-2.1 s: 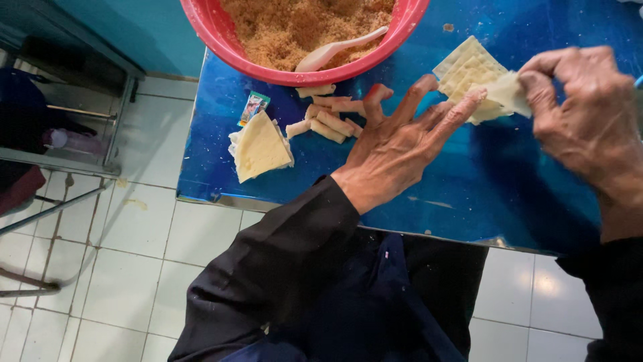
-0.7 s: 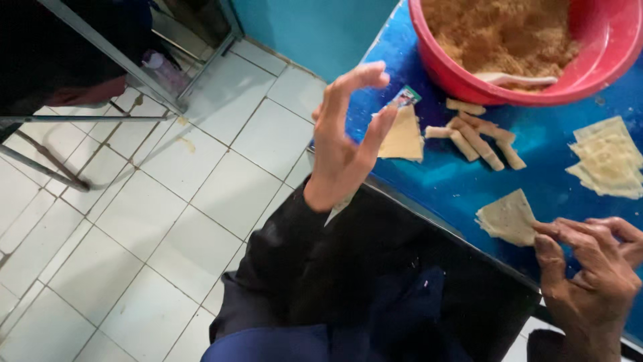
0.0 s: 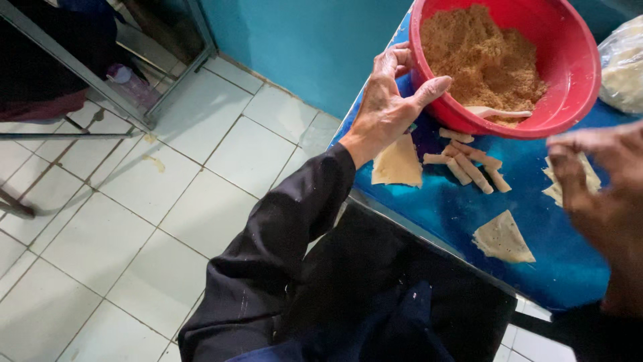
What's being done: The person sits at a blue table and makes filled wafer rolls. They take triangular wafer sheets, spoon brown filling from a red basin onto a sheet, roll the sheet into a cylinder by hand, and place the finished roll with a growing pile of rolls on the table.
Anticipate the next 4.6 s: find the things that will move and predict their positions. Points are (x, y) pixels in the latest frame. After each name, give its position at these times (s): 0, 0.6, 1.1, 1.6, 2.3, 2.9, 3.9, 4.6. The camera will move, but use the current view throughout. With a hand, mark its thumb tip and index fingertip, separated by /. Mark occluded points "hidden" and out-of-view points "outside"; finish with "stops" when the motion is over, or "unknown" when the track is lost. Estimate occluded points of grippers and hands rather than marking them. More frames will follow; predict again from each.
red plastic basin: (505, 58) (525, 74) (527, 68) (521, 69) (520, 71) (513, 78) (515, 77) (510, 83)
white plastic spoon: (494, 113) (486, 121) (504, 97) (488, 87) (493, 89) (500, 90) (532, 107) (546, 122)
left hand: (447, 84)/(423, 56) (448, 105)/(434, 72) (442, 98)/(430, 71) (438, 95)/(426, 71) (437, 96)/(424, 71) (437, 99)/(424, 73) stops
right hand: (562, 155)/(565, 156) (502, 135)/(516, 113) (524, 120)/(538, 107) (510, 94)/(514, 97) (522, 108)/(523, 107) (527, 80)/(523, 83) (563, 100)/(553, 109) (576, 117)/(568, 124)

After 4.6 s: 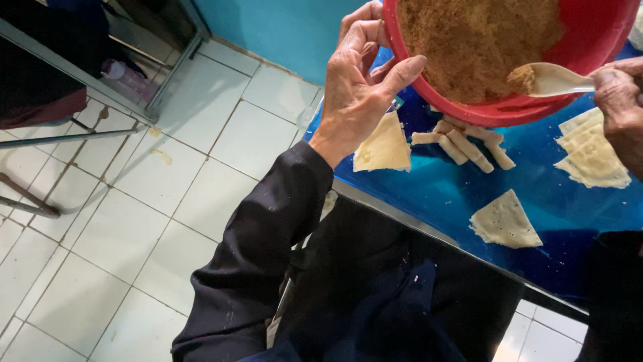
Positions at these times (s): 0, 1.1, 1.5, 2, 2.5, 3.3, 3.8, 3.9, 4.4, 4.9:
red plastic basin: (507, 40) (482, 60) (501, 92) stops
white plastic spoon: (561, 81) (555, 217) (536, 224) (528, 225) (535, 230) (484, 72) hidden hidden hidden hidden
left hand: (421, 64)/(404, 42) (407, 37)/(373, 26) (467, 234)/(458, 208) (466, 220)/(467, 216) (467, 220)/(464, 221) (464, 224)/(464, 215) (468, 220)/(469, 218) (471, 221)/(476, 219) (475, 225)/(484, 216) (474, 226)/(484, 217)
right hand: (599, 71)/(589, 81) (594, 222)/(586, 216) (567, 231)/(570, 229) (560, 248)/(565, 239) (579, 258)/(580, 255) (514, 129)/(527, 112) (520, 248)/(537, 242) (521, 248)/(536, 245) (519, 245)/(536, 248) (519, 239)/(537, 243)

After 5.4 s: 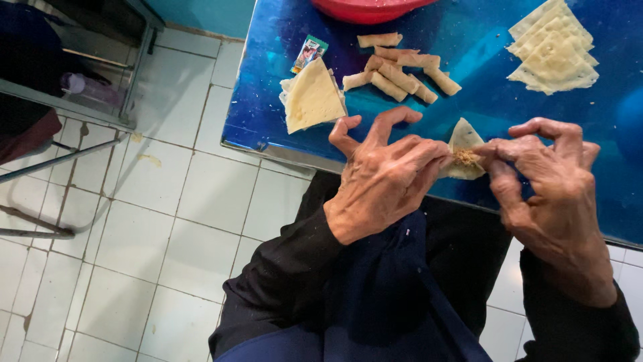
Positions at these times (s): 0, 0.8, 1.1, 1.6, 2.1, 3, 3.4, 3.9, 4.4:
triangular wafer sheet: (465, 153) (463, 152) (462, 152) (462, 151) (462, 148) (462, 146) (464, 141) (464, 137) (464, 134)
left hand: (440, 164)/(447, 150) (443, 170)/(442, 161) (436, 167)/(437, 165) (437, 166)/(441, 162) (443, 166)/(451, 150) (434, 147)/(460, 128) (443, 157)/(454, 140) (442, 154)/(453, 137) (437, 148)/(453, 136)
right hand: (489, 167)/(487, 156) (475, 178)/(479, 161) (470, 181)/(476, 163) (464, 191)/(474, 164) (478, 169)/(467, 159) (477, 155)/(482, 143) (471, 164)/(474, 143) (470, 158)/(474, 140) (471, 155)/(471, 137)

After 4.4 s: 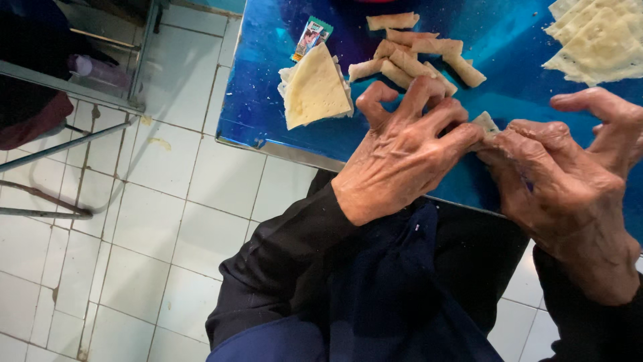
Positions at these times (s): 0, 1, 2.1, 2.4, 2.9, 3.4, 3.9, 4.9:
triangular wafer sheet: (486, 132) (492, 136) (484, 120) (487, 110) (492, 104) (417, 52) stops
triangular wafer sheet: (598, 55) (598, 55) (598, 55) (598, 55) (598, 55) (592, 45) (587, 37) (621, 22)
left hand: (454, 145)/(472, 133) (459, 135)/(475, 125) (453, 126)/(478, 101) (441, 113)/(484, 70) (362, 80)/(344, 31) (368, 104)/(359, 43) (413, 115)/(428, 70) (537, 106)/(557, 48)
right hand: (492, 153)/(494, 133) (499, 154)/(501, 133) (523, 153)/(505, 129) (501, 148)/(501, 94) (516, 112)/(527, 97) (538, 59)/(539, 35) (596, 69)/(618, 58) outside

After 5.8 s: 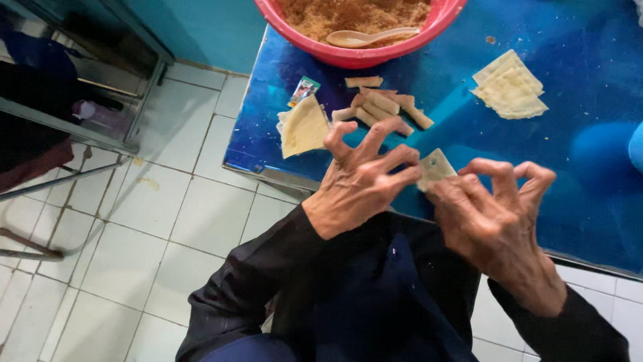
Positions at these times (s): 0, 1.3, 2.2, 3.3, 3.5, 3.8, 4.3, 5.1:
white plastic spoon: (370, 38) outside (443, 0) (469, 178) (460, 179) (457, 179) (461, 181) (458, 186)
triangular wafer sheet: (436, 171) (440, 184) (438, 183) (429, 181) stops
left hand: (405, 176)/(417, 176) (410, 197)/(419, 180) (408, 187)/(425, 167) (402, 200)/(399, 173) (402, 199)/(397, 177) stops
right hand: (437, 195)/(437, 187) outside outside (530, 186)/(519, 180) (513, 191)/(507, 189) (514, 198)/(503, 197) (524, 204)/(505, 200) (511, 213)/(507, 213)

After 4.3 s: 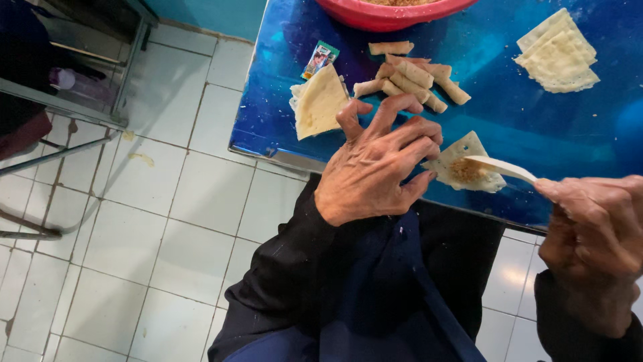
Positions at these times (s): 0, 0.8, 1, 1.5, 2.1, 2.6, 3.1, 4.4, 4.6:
white plastic spoon: (502, 167) (495, 171) (501, 164) (554, 51) outside outside hidden hidden hidden
triangular wafer sheet: (466, 166) (466, 166) (467, 166) (467, 166) (465, 165) (464, 165) (467, 164) (470, 153) (469, 154)
left hand: (429, 179)/(425, 161) (430, 179)/(425, 162) (428, 181)/(426, 161) (429, 183)/(426, 157) (423, 178)/(420, 161) (424, 165)/(428, 161) (436, 172)/(459, 157) (456, 163)/(473, 147) (451, 163)/(473, 148)
right hand: (563, 189)/(543, 185) (546, 198)/(541, 197) (549, 193)/(546, 191) (579, 114)/(589, 95) (523, 153)/(525, 139) (497, 188)/(509, 186) (479, 187)/(479, 173) (478, 169)/(480, 155) (483, 166)/(481, 150)

